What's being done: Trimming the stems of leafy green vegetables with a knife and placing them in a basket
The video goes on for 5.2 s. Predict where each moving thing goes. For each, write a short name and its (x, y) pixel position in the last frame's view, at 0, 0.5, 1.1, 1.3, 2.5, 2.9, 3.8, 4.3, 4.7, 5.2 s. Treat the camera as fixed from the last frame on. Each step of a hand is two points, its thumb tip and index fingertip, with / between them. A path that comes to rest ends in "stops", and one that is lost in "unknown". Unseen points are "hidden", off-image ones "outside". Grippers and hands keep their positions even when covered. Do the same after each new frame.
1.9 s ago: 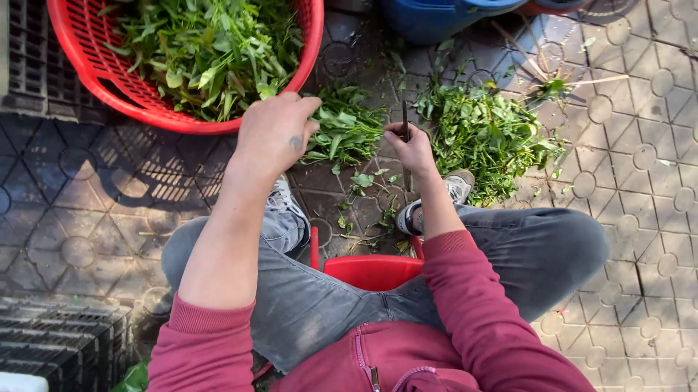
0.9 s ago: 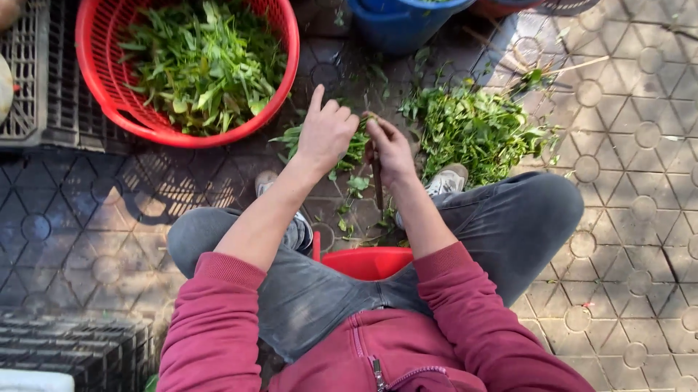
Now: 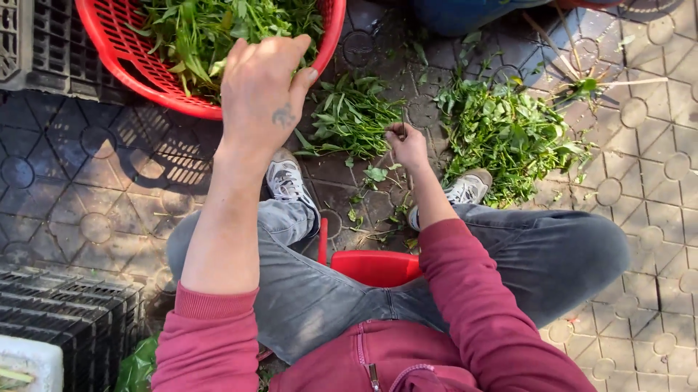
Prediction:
knife with dark handle: (400, 137) (425, 135) (441, 158) (433, 163) (400, 159) (433, 148) (409, 163) (411, 154) (411, 150) (440, 172)
leafy green sprig: hidden hidden hidden hidden (362, 151) (369, 123) hidden hidden hidden hidden
left hand: (312, 72)/(306, 41) (329, 110)/(330, 94) (368, 145)/(369, 141) (366, 135)/(364, 133) (353, 103)/(343, 108) (372, 130)/(364, 122) (293, 75)/(272, 36) (363, 107)/(362, 73) (344, 111)/(346, 83) (364, 110)/(356, 104)
right hand: (387, 134)/(387, 132) (402, 139)/(405, 133) (420, 141)/(418, 135) (453, 123)/(416, 123) (386, 163)/(387, 158) (424, 135)/(424, 121) (409, 159)/(409, 153) (404, 155)/(399, 149) (394, 158)/(398, 154) (461, 124)/(433, 119)

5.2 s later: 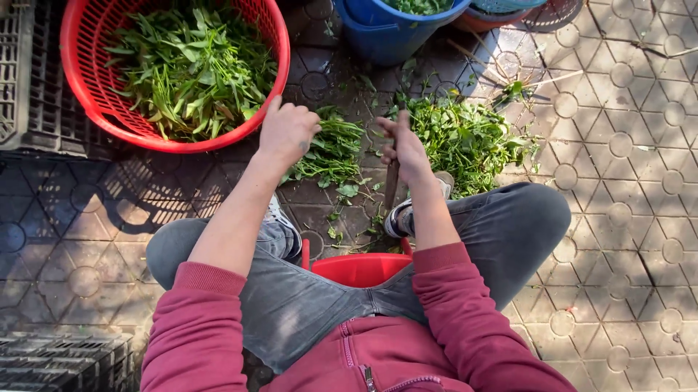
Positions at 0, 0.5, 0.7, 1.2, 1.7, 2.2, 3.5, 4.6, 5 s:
knife with dark handle: (394, 169) (364, 167) (403, 157) (356, 132) (376, 198) (370, 153) (381, 168) (385, 151) (360, 161)
broad-leaved green sprig: (325, 127) (337, 131) (326, 147) (305, 118) hidden hidden hidden hidden hidden
left hand: (320, 128)/(312, 124) (328, 140)/(326, 147) (320, 147)/(322, 149) (294, 122)/(303, 128) (222, 80)/(196, 56) (278, 104)/(272, 86) (292, 123)/(278, 92) (340, 149)/(342, 146) (338, 130)/(340, 129)
right hand: (400, 122)/(379, 125) (376, 115)/(370, 119) (447, 126)/(423, 133) (348, 97)/(343, 114) (370, 171)/(369, 171) (353, 157)/(355, 157) (367, 165)/(367, 163) (357, 138)/(359, 142) (329, 170)/(336, 150)

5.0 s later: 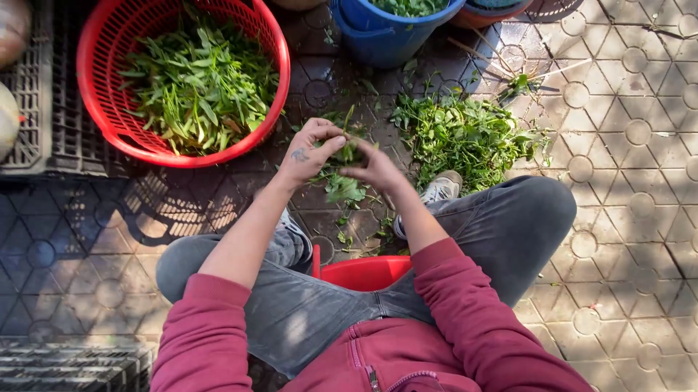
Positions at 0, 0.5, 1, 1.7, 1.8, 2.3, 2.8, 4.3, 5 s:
knife with dark handle: (369, 166) (369, 194) (352, 161) (363, 179) (359, 178) (383, 218) (374, 169) stops
leafy green sprig: (345, 158) (310, 148) (319, 134) (330, 137) (337, 138) hidden hidden hidden hidden
long-stemmed leafy sprig: hidden hidden hidden hidden hidden hidden hidden (339, 174) (335, 130)
left hand: (344, 138)/(347, 136) (306, 133)/(303, 129) (316, 123)/(319, 126) (325, 139)/(322, 141) (335, 149)/(330, 152) (248, 114)/(221, 94) (326, 142)/(325, 142) (295, 128)/(283, 112) (329, 139)/(325, 143)
right hand: (339, 177)/(345, 157) (343, 173)/(341, 171) (336, 154)/(332, 145) (343, 140)/(343, 126) (346, 132)/(347, 129) (370, 190)/(374, 189) (350, 163)/(353, 162) (357, 165)/(366, 170) (373, 129)/(358, 142)

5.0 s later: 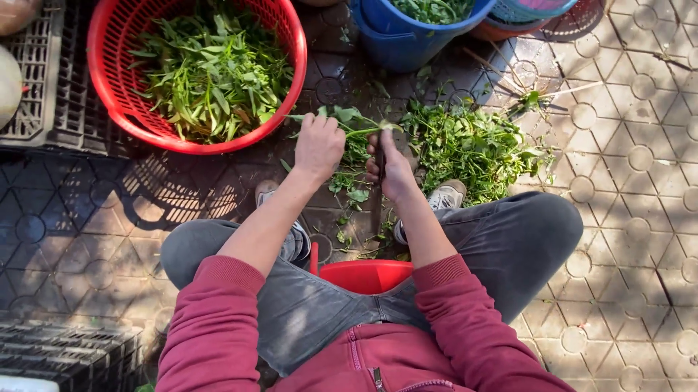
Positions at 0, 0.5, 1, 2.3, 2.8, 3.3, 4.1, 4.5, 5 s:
knife with dark handle: (382, 172) (406, 169) (361, 169) (399, 167) (354, 169) (381, 158) (368, 165) (359, 165) (391, 158)
long-stemmed leafy sprig: (347, 126) (232, 55) hidden hidden hidden hidden hidden hidden hidden
small green sprig: hidden hidden hidden hidden hidden hidden hidden (340, 167) (363, 148)
left hand: (339, 134)/(335, 138) (270, 73)/(250, 72) (269, 87)/(248, 60) (270, 73)/(262, 54) (277, 94)/(259, 65) (345, 143)/(341, 140) (230, 60)/(206, 47) (285, 99)/(272, 70) (354, 151)/(355, 147)
right hand: (386, 128)/(368, 140) (444, 139)/(427, 147) (352, 168)/(352, 167) (420, 127)/(410, 137) (350, 171)/(357, 170) (354, 146)/(359, 140) (365, 162)/(365, 161) (353, 168)/(354, 165) (367, 143)/(371, 133)

